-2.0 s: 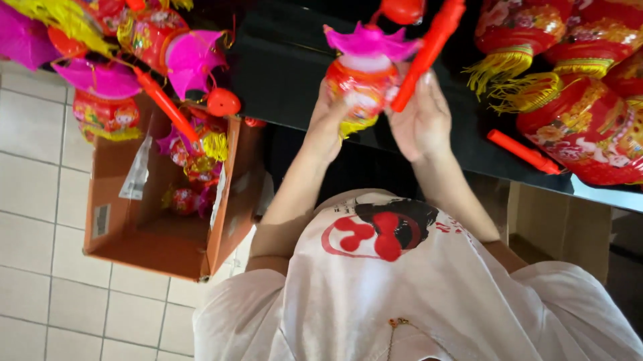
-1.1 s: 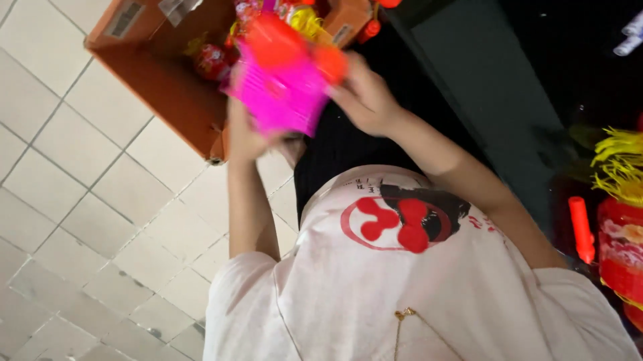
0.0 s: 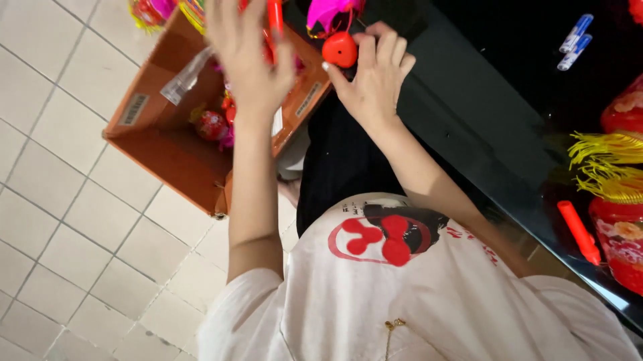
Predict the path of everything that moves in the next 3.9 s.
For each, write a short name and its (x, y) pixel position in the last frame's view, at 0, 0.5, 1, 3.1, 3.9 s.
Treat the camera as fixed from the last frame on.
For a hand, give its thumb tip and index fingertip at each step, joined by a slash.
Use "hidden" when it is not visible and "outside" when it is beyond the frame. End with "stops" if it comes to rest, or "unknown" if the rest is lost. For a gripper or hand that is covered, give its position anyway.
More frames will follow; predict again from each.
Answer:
small red toy lantern with pink roof and red handle: (332, 10) outside (540, 49) outside outside
right hand: (325, 64)/(356, 42) (376, 48)/(376, 45) (581, 11)/(571, 26) outside outside

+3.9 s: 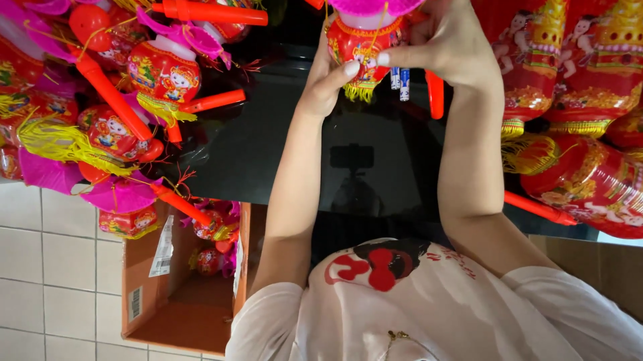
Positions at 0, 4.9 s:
small red toy lantern with pink roof and red handle: (364, 38) (395, 18)
left hand: (356, 68)/(353, 15) (351, 41)/(332, 25)
right hand: (380, 54)/outside (416, 21)/outside

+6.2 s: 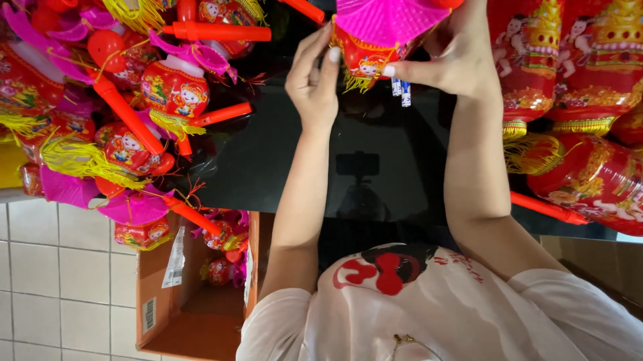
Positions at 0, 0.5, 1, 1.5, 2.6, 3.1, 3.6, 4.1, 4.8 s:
small red toy lantern with pink roof and red handle: (376, 42) (395, 59) (389, 37) (342, 38) (308, 43) (307, 25) (308, 34) (316, 37) (320, 56)
left hand: (335, 53)/(326, 30) (324, 52)/(322, 31) (339, 66)/(340, 21) (354, 71)/(322, 23) (272, 54)/(307, 21) (273, 50)/(320, 25) (275, 41)/(328, 12) (257, 89)/(300, 66) (247, 101)/(289, 79)
right hand: (390, 66)/outside (422, 92)/outside (404, 58)/outside (362, 56)/outside (358, 71)/(373, 58) (332, 61)/(339, 62) (344, 59)/(363, 29) (352, 33)/(366, 3) (364, 21)/(362, 20)

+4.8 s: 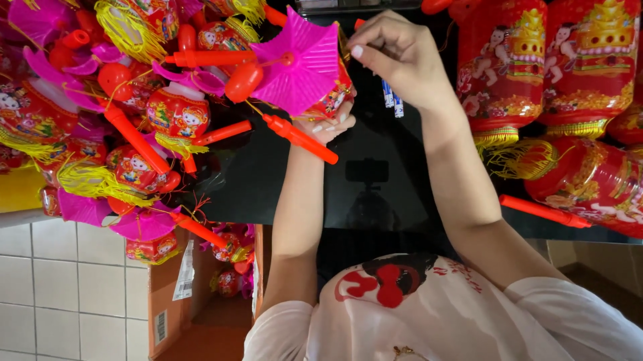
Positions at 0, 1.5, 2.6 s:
small red toy lantern with pink roof and red handle: (314, 80) (337, 75) (315, 53)
left hand: (248, 125)/(287, 102) (244, 121)/(281, 97) (286, 75)/(326, 47)
right hand: (353, 49)/(351, 48) (375, 31)/(375, 18) (383, 61)/(383, 32)

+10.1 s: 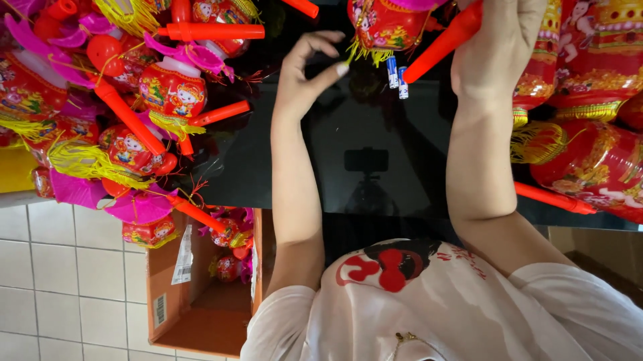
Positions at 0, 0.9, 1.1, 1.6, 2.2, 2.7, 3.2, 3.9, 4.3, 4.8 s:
small red toy lantern with pink roof and red handle: (388, 20) (388, 19) (383, 23) (380, 14) (369, 26) (380, 20) (363, 63) (321, 75) (328, 116) (314, 128)
left hand: (345, 66)/(333, 58) (358, 86)/(361, 82) (351, 77)/(341, 78) (366, 88)/(372, 72) (371, 87)/(380, 68) (370, 97)/(379, 79) (329, 114)/(306, 16) (324, 99)/(315, 45) (335, 118)/(318, 97) (318, 123)/(277, 118)
right hand: outside outside outside outside/(448, 9) outside outside (438, 13)/(400, 21) (424, 130)/(412, 108) (443, 124)/(439, 99) (406, 125)/(407, 102)

